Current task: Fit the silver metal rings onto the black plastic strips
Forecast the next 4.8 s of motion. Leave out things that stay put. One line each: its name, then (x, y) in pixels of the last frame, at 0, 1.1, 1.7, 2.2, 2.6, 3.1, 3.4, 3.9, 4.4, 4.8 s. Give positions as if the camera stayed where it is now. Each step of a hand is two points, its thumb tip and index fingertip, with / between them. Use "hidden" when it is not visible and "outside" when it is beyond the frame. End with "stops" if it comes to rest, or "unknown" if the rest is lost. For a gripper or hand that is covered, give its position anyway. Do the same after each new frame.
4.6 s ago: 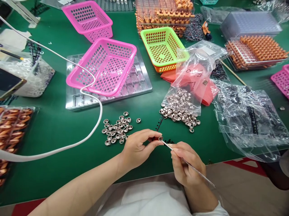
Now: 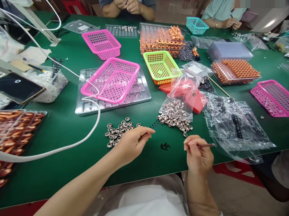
metal tweezers: (201, 146) (209, 140) (212, 139) (201, 141) (197, 141) (194, 143) stops
black plastic strip: (155, 124) (159, 129) (163, 132) (162, 134) (161, 135) (161, 139) stops
left hand: (148, 134)/(154, 134) (162, 133)/(163, 132) (163, 134)/(162, 138) (161, 136)/(163, 140) (159, 134)/(165, 142) (160, 140)/(166, 136) stops
right hand: (192, 142)/(190, 146) (198, 135)/(199, 134) (204, 134)/(203, 134) (193, 137)/(192, 137) (189, 138)/(189, 137) (185, 141)/(185, 140) (184, 142)/(185, 140) (183, 141)/(184, 140) stops

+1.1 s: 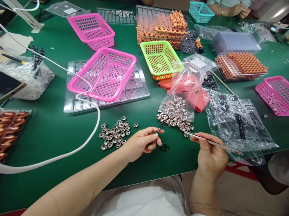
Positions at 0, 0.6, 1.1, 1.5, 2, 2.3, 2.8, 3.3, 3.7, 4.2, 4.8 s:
metal tweezers: (213, 143) (217, 142) (204, 144) (200, 144) (197, 147) (196, 147) (195, 146) (195, 147) (195, 148) (195, 150) (195, 152)
black plastic strip: (158, 130) (164, 132) (162, 135) (160, 136) (160, 140) (160, 141) (160, 141) (160, 140) (162, 140) (162, 141) (164, 148)
left hand: (162, 135)/(163, 133) (162, 137)/(162, 140) (160, 138)/(163, 142) (158, 136)/(164, 144) (159, 143)/(166, 138) (158, 143)/(165, 138) (159, 142)/(165, 138) (159, 143)/(166, 138) (160, 142)/(165, 138) (163, 141)/(164, 143) (167, 144)/(162, 147)
right hand: (201, 137)/(202, 136) (207, 136)/(206, 136) (195, 140)/(194, 139) (191, 140)/(191, 139) (186, 144)/(187, 143) (185, 145)/(186, 143) (185, 144)/(185, 143) (184, 144)/(184, 143) (183, 144)/(184, 143) (183, 147)/(183, 146) (182, 149)/(183, 148)

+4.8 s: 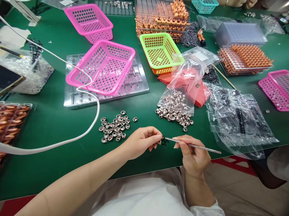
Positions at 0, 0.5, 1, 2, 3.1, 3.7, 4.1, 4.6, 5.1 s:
metal tweezers: (193, 145) (193, 144) (193, 143) (196, 142) (176, 147) (179, 152) (194, 143) (189, 143) (188, 142)
black plastic strip: (162, 140) (164, 141) (163, 141) (160, 138) (148, 133) (148, 141) (151, 137) (153, 134) (153, 134)
left hand: (166, 137)/(161, 140) (167, 141)/(162, 146) (168, 139)/(162, 142) (162, 134)/(156, 131) (149, 134)/(143, 127) (157, 147)/(157, 145) (160, 141)/(159, 138) (162, 138)/(160, 135) (162, 139)/(160, 135)
right hand: (180, 142)/(181, 141) (183, 144)/(184, 142) (183, 142)/(184, 140) (190, 142)/(190, 137) (168, 149)/(166, 146) (170, 157)/(167, 155) (189, 144)/(188, 139) (179, 141)/(180, 137) (177, 140)/(178, 137)

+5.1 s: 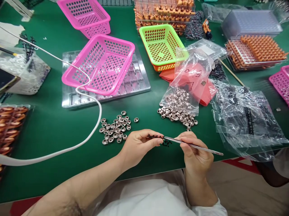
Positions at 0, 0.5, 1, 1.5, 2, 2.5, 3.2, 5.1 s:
metal tweezers: (193, 146) (193, 145) (193, 145) (194, 151) (193, 155) (192, 148) (192, 149) (206, 142)
black plastic strip: (156, 137) (156, 137) (156, 139) (156, 140) (155, 138) (155, 139) (155, 140) (149, 103)
left hand: (165, 142)/(163, 137) (164, 142)/(163, 138) (162, 141)/(164, 139) (163, 141)/(164, 140) (165, 144)/(162, 144) (164, 146)/(163, 145) (164, 147)/(163, 146) (156, 111)/(156, 110)
right hand: (182, 143)/(183, 140) (182, 143)/(183, 141) (181, 142)/(182, 141) (180, 147)/(182, 145) (179, 150)/(181, 150) (179, 145)/(180, 146) (181, 146)/(182, 146) (194, 138)/(196, 139)

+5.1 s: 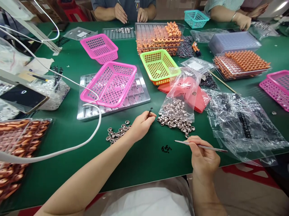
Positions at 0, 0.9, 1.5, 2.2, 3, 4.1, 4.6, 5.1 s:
metal tweezers: (201, 146) (200, 147) (199, 153) (183, 151) (182, 155) (181, 156) (179, 161) (180, 160)
black plastic strip: (149, 113) (154, 131) (148, 141) (147, 145) stops
left hand: (155, 119)/(156, 118) (153, 132)/(156, 130) (158, 144)/(160, 143) (153, 145)/(161, 142) stops
right hand: (191, 142)/(192, 143) (190, 143)/(192, 143) (186, 148)/(187, 149) (173, 148)/(171, 146) (170, 151)/(168, 148) (169, 151)/(166, 148) stops

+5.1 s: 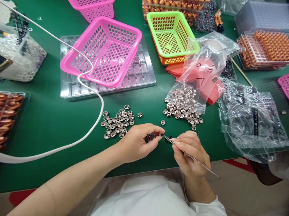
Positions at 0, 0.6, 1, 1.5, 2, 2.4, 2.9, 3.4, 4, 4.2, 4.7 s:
metal tweezers: (191, 157) (190, 156) (187, 160) (189, 159) (189, 161) (190, 161) (192, 158) (184, 163) (201, 155) (198, 153) (206, 153)
black plastic strip: (151, 137) (152, 137) (150, 138) (151, 141) (149, 140) (150, 138) (150, 138) (152, 139) (144, 130) (121, 119) (154, 125)
silver metal ring: (162, 135) (162, 135) (162, 135) (162, 135) (163, 134) (163, 134) (163, 135) (162, 134) (153, 128) (129, 116) hidden
left hand: (159, 137)/(164, 134) (159, 137)/(165, 135) (159, 137)/(163, 134) (160, 137)/(164, 134) (160, 136)/(165, 134) (161, 137)/(166, 134) (160, 136)/(166, 134) (157, 135)/(165, 133) (150, 128)/(153, 127) (130, 118)/(129, 122) (158, 127)/(160, 120)
right hand: (175, 146)/(176, 145) (173, 146)/(174, 145) (172, 147)/(173, 145) (173, 147)/(174, 146) (172, 147)/(174, 146) (174, 148)/(175, 146) (175, 147)/(176, 145) (172, 149)/(170, 149) (183, 144)/(185, 144) (182, 143)/(184, 143) (190, 143)/(193, 142)

